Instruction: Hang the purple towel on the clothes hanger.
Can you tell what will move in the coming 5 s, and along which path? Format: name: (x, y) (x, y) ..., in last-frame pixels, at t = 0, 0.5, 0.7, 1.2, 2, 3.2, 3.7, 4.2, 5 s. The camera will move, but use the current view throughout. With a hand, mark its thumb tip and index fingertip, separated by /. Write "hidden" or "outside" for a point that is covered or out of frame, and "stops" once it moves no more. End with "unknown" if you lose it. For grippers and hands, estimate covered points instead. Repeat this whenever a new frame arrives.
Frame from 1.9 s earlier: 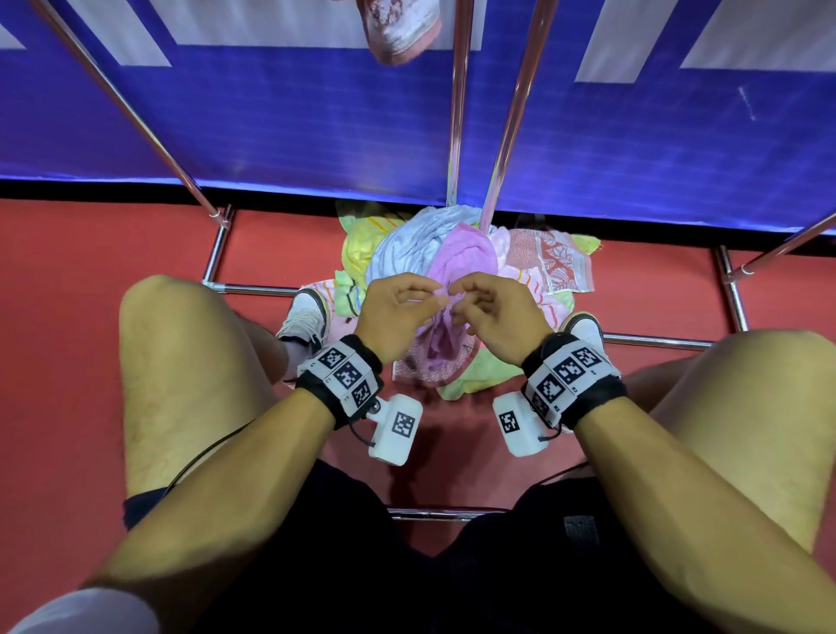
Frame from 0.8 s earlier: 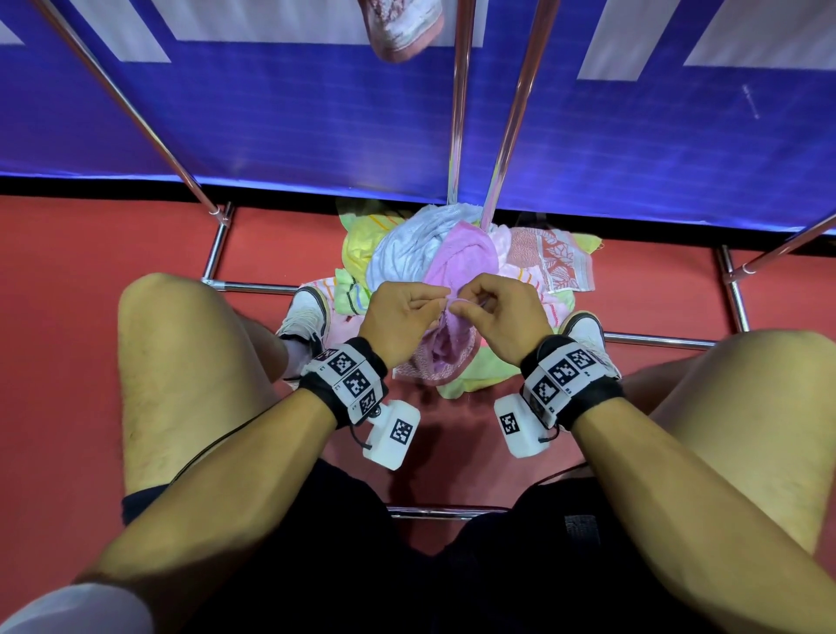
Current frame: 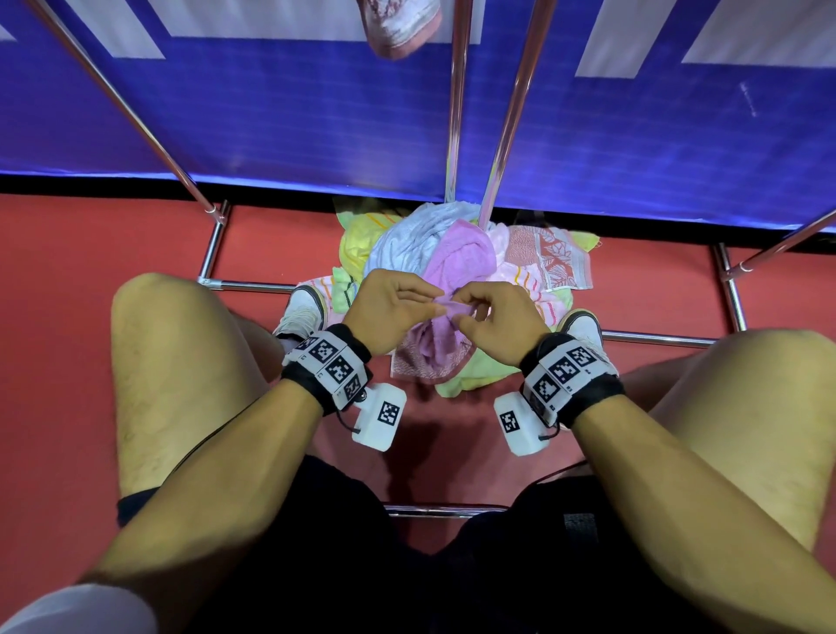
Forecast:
purple towel: (456, 272) (455, 279) (449, 286) (423, 289) (359, 33) hidden outside outside hidden
left hand: (441, 315)/(441, 299) (438, 310)/(439, 294) (425, 283)/(424, 269) (387, 244)/(386, 229) unknown
right hand: (457, 318)/(451, 315) (476, 308)/(467, 296) (479, 272)/(471, 261) (433, 249)/(437, 233) unknown

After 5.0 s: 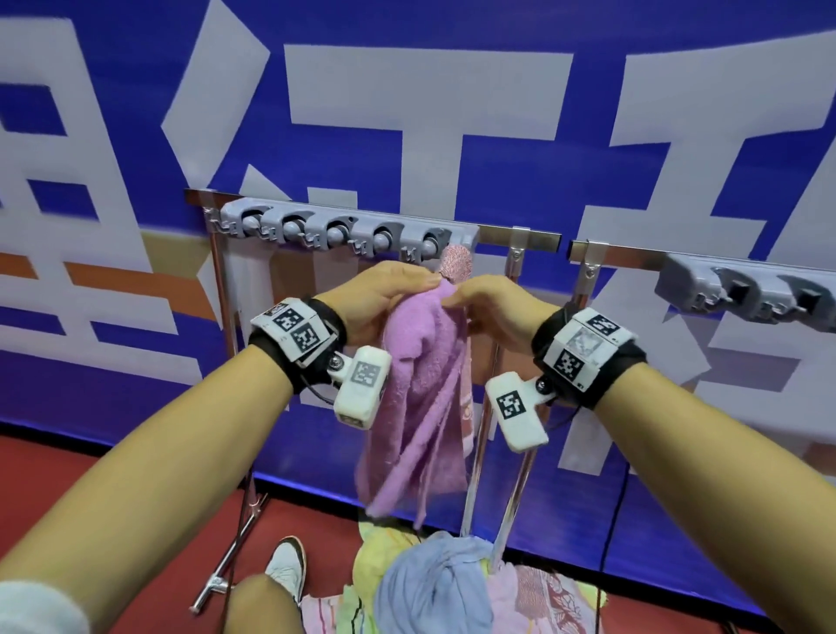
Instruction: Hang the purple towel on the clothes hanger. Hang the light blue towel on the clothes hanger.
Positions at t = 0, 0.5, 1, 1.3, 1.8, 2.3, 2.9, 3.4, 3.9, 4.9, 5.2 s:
purple towel: (421, 386) (415, 341) (382, 364) (398, 358) (371, 305) (420, 318) (405, 330) (408, 342) (404, 368) (390, 414) (390, 414)
left hand: (437, 286)/(450, 297) (396, 278)/(402, 283) (382, 263)/(383, 270) (336, 295)/(349, 268) (338, 260)/(348, 246) (373, 259)/(386, 225) (398, 252)/(410, 234) (387, 295)/(402, 250) (436, 288)/(436, 249) (458, 563)/(450, 514) (436, 582)/(431, 539)
right hand: (438, 310)/(430, 311) (406, 281)/(391, 294) (378, 273)/(362, 283) (373, 242)/(370, 248) (368, 234)/(367, 226) (422, 225)/(416, 201) (415, 247)/(407, 243) (432, 259)/(421, 247) (459, 293)/(456, 263) (506, 548)/(513, 522) (479, 615)/(480, 576)

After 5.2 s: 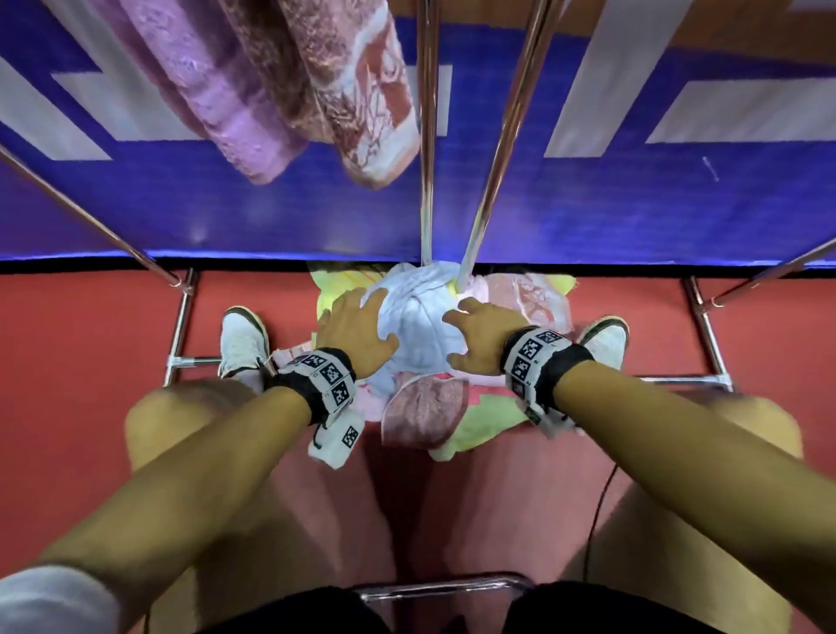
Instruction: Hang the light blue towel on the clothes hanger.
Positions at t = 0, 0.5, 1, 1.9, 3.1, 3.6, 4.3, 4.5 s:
light blue towel: (418, 320) (418, 320) (410, 313) (458, 451) (447, 436) (431, 461) (434, 434) (431, 426)
left hand: (393, 334)/(380, 289) (392, 329)/(379, 298) (397, 342)/(386, 317) (430, 421)/(417, 430) (439, 449)/(442, 457) (446, 438)/(424, 453) (397, 430)/(392, 434) (367, 424)/(369, 431)
right hand: (447, 356)/(446, 315) (414, 378)/(410, 355) (422, 366)/(427, 369) (446, 427)/(441, 397) (467, 420)/(466, 405) (466, 431)/(450, 408) (510, 391)/(511, 403) (527, 388)/(525, 393)

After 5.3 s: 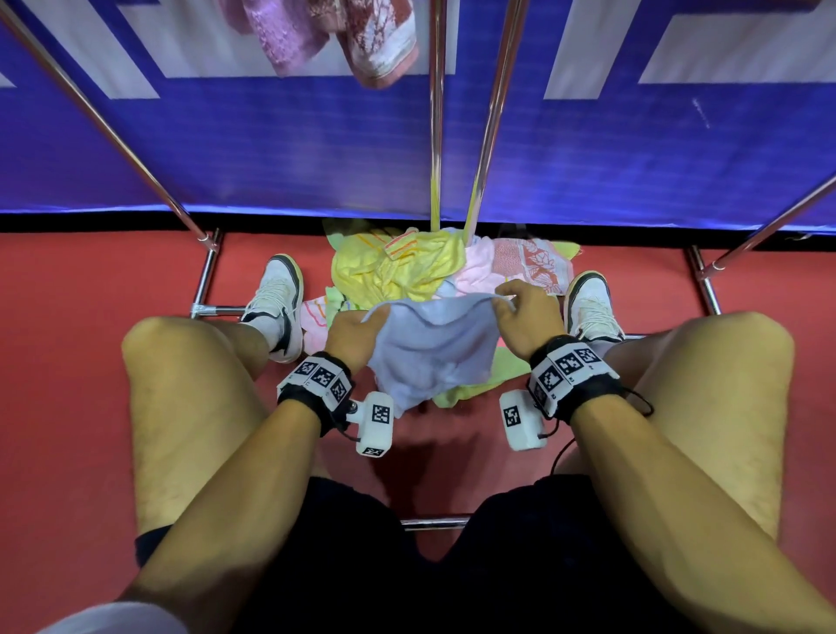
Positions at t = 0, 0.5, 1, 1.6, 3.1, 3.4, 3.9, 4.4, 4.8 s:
light blue towel: (431, 344) (435, 327) (424, 356) (426, 365) (422, 350) (423, 342) stops
left hand: (387, 306)/(365, 329) (394, 297)/(402, 295) (426, 328)/(423, 311) (423, 327)/(429, 315) (415, 306)/(419, 301) (399, 295)/(403, 292) (369, 292)/(377, 290) (372, 285)/(377, 283) (368, 291)/(374, 286)
right hand: (497, 300)/(494, 294) (503, 286)/(488, 275) (443, 324)/(437, 323) (435, 326)/(444, 333) (443, 345)/(460, 343) (463, 351)/(468, 348) (474, 309)/(469, 293) (471, 298)/(480, 305) (474, 295)/(476, 296)

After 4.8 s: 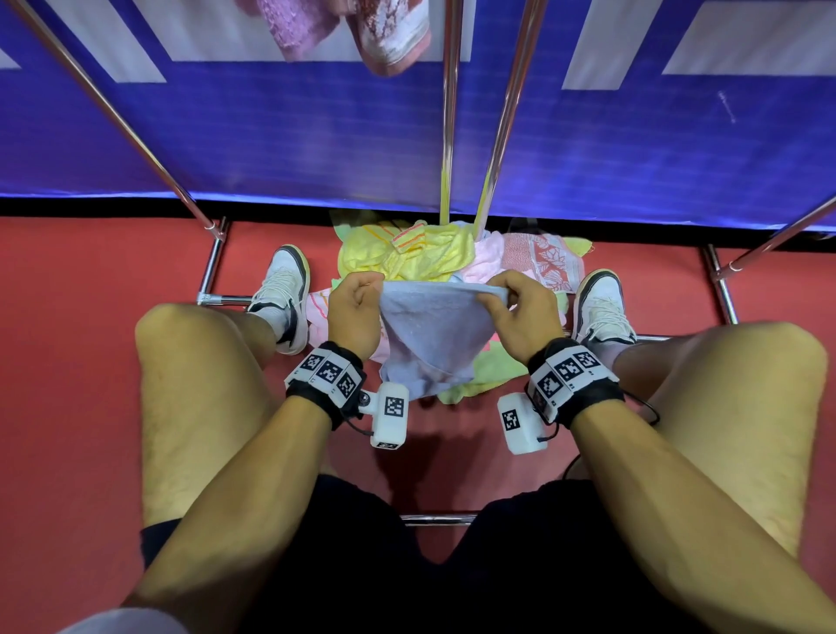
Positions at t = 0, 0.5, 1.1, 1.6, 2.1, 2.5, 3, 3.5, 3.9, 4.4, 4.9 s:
light blue towel: (431, 333) (441, 338) (436, 365) (440, 362) (434, 357) (432, 354) (436, 328) (441, 180) outside outside outside
left hand: (375, 286)/(381, 281) (415, 307)/(418, 307) (434, 314)/(440, 313) (441, 318)/(454, 304) (438, 322)/(441, 304) (432, 311)/(435, 295) (420, 269)/(423, 254) outside unknown
right hand: (483, 293)/(485, 294) (489, 307)/(488, 298) (457, 336)/(445, 320) (455, 318)/(456, 317) (458, 330)/(462, 332) (467, 315)/(468, 315) (457, 278)/(466, 280) outside unknown

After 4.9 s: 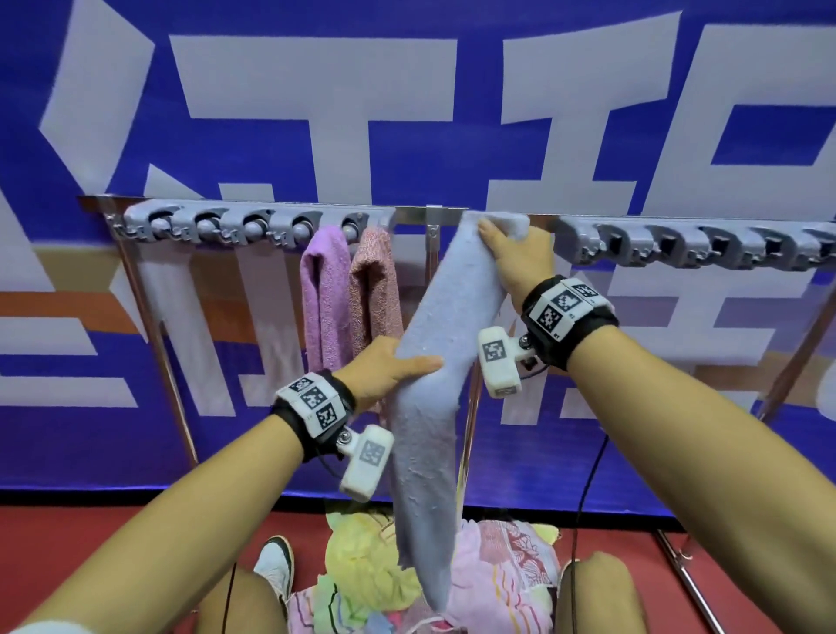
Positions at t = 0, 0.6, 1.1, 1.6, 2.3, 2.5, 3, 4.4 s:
light blue towel: (431, 386) (393, 380) (419, 410) (404, 358) (368, 364) (351, 348) (282, 355) (283, 287)
left hand: (441, 366)/(437, 370) (412, 310)/(420, 327) (426, 317)/(428, 338) (410, 323)/(406, 339) (380, 309)/(374, 325) (349, 313)/(346, 332) (275, 270)/(272, 282) (236, 243)/(249, 215)
right hand: (482, 220)/(481, 229) (521, 320)/(542, 322) (400, 314)/(396, 340) (461, 305)/(476, 308) (365, 325)/(369, 328) (370, 312)/(378, 315) (273, 279)/(269, 291) (284, 207)/(280, 213)

